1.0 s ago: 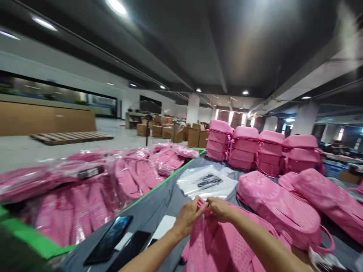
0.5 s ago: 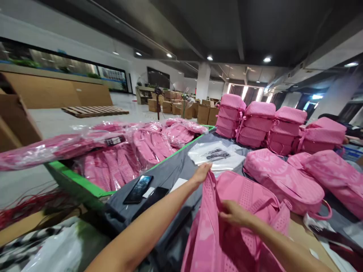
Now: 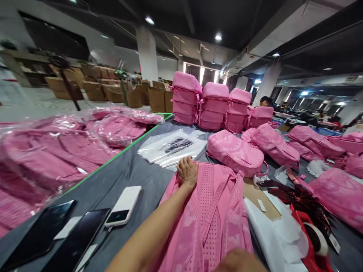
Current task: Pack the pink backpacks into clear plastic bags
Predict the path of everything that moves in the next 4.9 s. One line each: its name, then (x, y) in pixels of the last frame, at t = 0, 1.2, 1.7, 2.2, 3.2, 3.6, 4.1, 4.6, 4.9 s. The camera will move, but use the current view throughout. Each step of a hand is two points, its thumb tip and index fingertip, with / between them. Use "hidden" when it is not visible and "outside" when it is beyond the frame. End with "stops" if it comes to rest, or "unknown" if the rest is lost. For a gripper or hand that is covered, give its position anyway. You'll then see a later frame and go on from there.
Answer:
pink backpack: (207, 219) (203, 199) (207, 206) (206, 205) (204, 235) (204, 221) (201, 205) (198, 202) (198, 212)
left hand: (195, 161)/(192, 157) (235, 180)/(236, 183) unknown

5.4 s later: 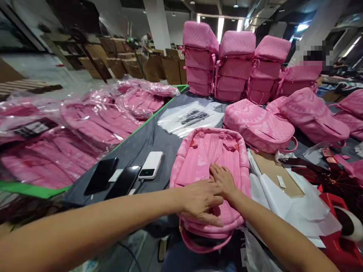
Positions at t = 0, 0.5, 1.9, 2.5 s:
pink backpack: (210, 181) (211, 179) (211, 170) (201, 164)
left hand: (221, 208)/(217, 203) (215, 189)/(219, 179) (220, 169)/(218, 153) (217, 169)/(215, 152)
right hand: (209, 175)/(207, 169) (203, 221)/(205, 216) (215, 131)/(216, 133) (195, 126)/(198, 130)

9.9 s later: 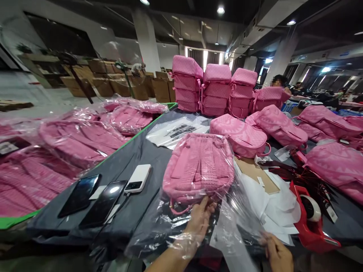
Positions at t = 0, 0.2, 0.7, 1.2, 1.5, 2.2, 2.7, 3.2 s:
red and black hang tag with barcode: hidden (215, 253) (215, 253) (229, 244) (229, 248) (235, 270) (231, 268) (231, 271)
left hand: (212, 193)/(210, 205) (216, 212)/(218, 220) (216, 234)/(216, 225) (230, 236)/(224, 239) (234, 237)/(226, 235) (231, 233)/(233, 230) (229, 233)/(225, 236) (226, 234)/(222, 233)

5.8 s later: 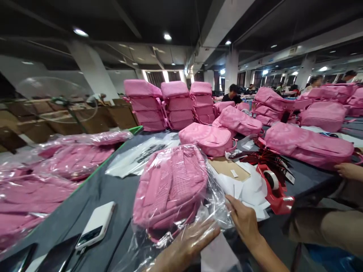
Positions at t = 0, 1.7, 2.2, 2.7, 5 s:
pink backpack: (171, 187) (171, 187) (169, 184) (154, 180) (156, 194)
clear plastic bag: (175, 204) hidden (175, 205) (160, 199) (160, 210)
left hand: (207, 239)/(222, 230) (132, 254)/(129, 243) outside outside outside

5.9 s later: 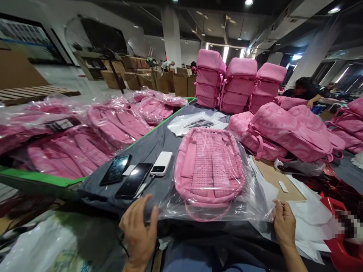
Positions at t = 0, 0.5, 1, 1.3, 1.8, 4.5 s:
left hand: (158, 207)/(154, 196) (195, 215)/(194, 219) (199, 222)/(194, 213) (195, 213)/(192, 215) (197, 219)/(192, 213) unknown
right hand: (276, 200)/(272, 202) (280, 199)/(275, 202) (280, 199)/(274, 201) (281, 200)/(274, 202) (285, 201)/(278, 204) outside

